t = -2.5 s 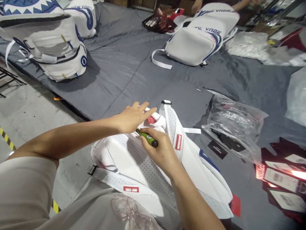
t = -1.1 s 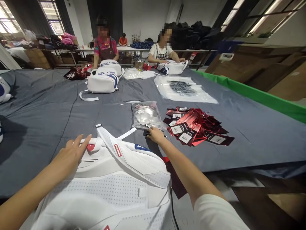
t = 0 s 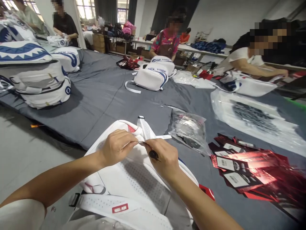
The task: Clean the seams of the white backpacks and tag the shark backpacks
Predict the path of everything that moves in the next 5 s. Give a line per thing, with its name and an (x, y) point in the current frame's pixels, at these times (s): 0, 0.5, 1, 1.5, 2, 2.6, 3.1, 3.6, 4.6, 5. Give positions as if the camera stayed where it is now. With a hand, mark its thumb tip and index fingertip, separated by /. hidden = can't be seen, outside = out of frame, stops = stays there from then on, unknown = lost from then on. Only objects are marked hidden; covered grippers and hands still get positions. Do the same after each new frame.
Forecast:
white backpack: (136, 182) (136, 182) (136, 182) (136, 182) (136, 182) (136, 182) (136, 182) (136, 182) (130, 178) (130, 172)
green-handled seam tool: (153, 155) (137, 142) (134, 146) (135, 150) (132, 158) (143, 153) (143, 151) (198, 164) (134, 134) (124, 133)
black card with pink logo: (141, 142) (121, 135) (124, 140) (125, 147) (128, 147) (128, 144) (124, 140) (127, 145) (126, 134) (119, 133)
black card with pink logo: hidden hidden hidden hidden hidden hidden (130, 150) (191, 150) hidden hidden
left hand: (136, 142)/(137, 143) (114, 139)/(114, 130) (127, 147)/(121, 150) (127, 145)/(121, 150) (127, 137)/(124, 147) (126, 144)/(121, 150) (125, 141)/(122, 146) (129, 144)/(124, 147) (110, 138)/(105, 129) (110, 140)/(108, 134)
right hand: (148, 145)/(143, 146) (129, 135)/(125, 137) (124, 139)/(128, 140) (128, 140)/(131, 144) (123, 141)/(126, 149) (130, 149)/(133, 152) (127, 150)/(131, 155) (187, 144)/(194, 148) (132, 135)/(129, 136) (124, 136)/(121, 137)

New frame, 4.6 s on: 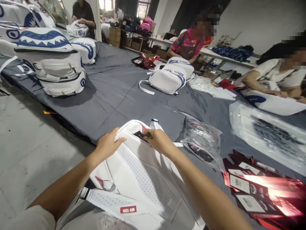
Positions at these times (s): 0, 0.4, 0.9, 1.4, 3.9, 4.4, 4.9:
white backpack: (139, 179) (140, 173) (136, 161) (135, 158) (170, 62) stops
green-handled seam tool: (149, 135) (138, 133) (133, 128) (137, 130) hidden (199, 168) (256, 206)
black card with pink logo: (140, 135) (132, 132) hidden hidden hidden hidden hidden
shark backpack: (48, 53) (48, 53) (48, 53) (48, 53) (53, 50) (84, 70) (115, 91)
shark backpack: (62, 85) (62, 85) (62, 85) (62, 85) (68, 84) (87, 99) (109, 116)
left hand: (124, 136)/(119, 126) (123, 138)/(121, 131) (125, 137)/(121, 133) (125, 139)/(121, 134) (82, 89)/(73, 86) unknown
right hand: (146, 136)/(142, 137) (138, 136)/(134, 136) (127, 132)/(129, 134) (133, 133)/(130, 136) unknown

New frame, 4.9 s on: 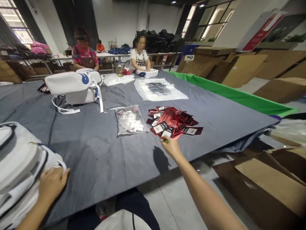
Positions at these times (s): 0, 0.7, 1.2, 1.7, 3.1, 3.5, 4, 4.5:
green-handled seam tool: (165, 140) (181, 117) (191, 104) (146, 155) (64, 221) (61, 220) (46, 228) outside
shark backpack: (11, 153) (49, 146) (49, 148) (29, 146) stops
shark backpack: (31, 182) (76, 177) (77, 174) (77, 184) stops
hang tag with red string: hidden (178, 119) (176, 108) (113, 175) outside outside outside outside
left hand: (70, 167)/(66, 174) (98, 182)/(96, 185) (99, 180)/(95, 183) (112, 197)/(101, 180) outside outside outside outside
right hand: (161, 140)/(159, 138) (180, 118)/(179, 117) (187, 104)/(184, 103) (135, 168)/(132, 168) (51, 228)/(56, 214) (49, 225)/(55, 221) outside outside

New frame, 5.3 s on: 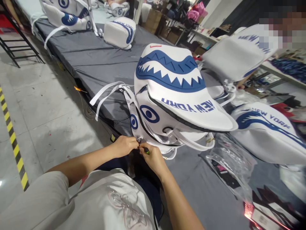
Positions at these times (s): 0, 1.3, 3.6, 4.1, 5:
green-handled seam tool: (145, 150) (146, 153) (154, 151) (204, 188) outside
hang tag with red string: (135, 155) (138, 156) (160, 149) hidden hidden
right hand: (142, 150)/(139, 152) (140, 149)/(140, 149) (154, 155)/(153, 145) outside outside

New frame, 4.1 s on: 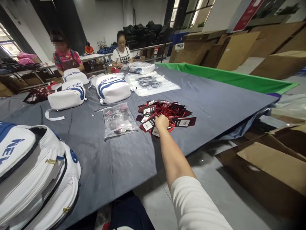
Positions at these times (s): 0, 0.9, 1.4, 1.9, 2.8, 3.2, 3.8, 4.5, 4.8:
green-handled seam tool: (101, 181) (160, 127) (167, 136) (105, 173) outside (110, 164) (149, 152) (143, 158) (141, 163)
hang tag with red string: (157, 128) (156, 136) (158, 140) (88, 183) outside outside outside outside (27, 223)
red foil card: hidden hidden (160, 139) (160, 139) (160, 139) (160, 139) (145, 145) (142, 148) (140, 170)
right hand: (157, 116)/(160, 116) (154, 127)/(155, 128) (156, 134)/(159, 139) (91, 175)/(96, 179) outside (108, 166)/(109, 161) (138, 152)/(151, 146) (145, 163)/(138, 149) (146, 199)/(132, 182)

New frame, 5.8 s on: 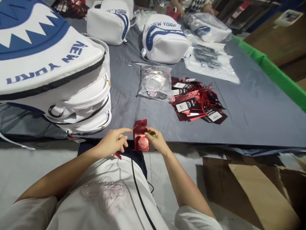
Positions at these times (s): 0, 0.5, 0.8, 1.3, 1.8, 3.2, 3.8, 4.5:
green-handled seam tool: (153, 135) (147, 139) (142, 144) (109, 135) (76, 119) (79, 116) (60, 116) (60, 116)
hang tag with red string: (117, 152) (118, 150) (123, 136) (94, 144) (50, 131) (60, 123) (41, 136) (44, 137)
red foil card: (141, 135) (136, 135) (131, 136) (99, 147) hidden hidden (45, 148) (39, 149)
left hand: (129, 137)/(132, 131) (126, 136)/(129, 130) (122, 132)/(122, 120) (96, 141)/(100, 137) (41, 130)/(51, 128) (59, 117)/(62, 127) (36, 124)/(37, 120) (46, 125)/(52, 123)
right hand: (144, 132)/(143, 132) (142, 135)/(138, 132) (139, 138)/(132, 135) (96, 135)/(98, 139) (62, 118)/(61, 110) (60, 110)/(73, 110) (43, 113)/(48, 112) (43, 124)/(56, 124)

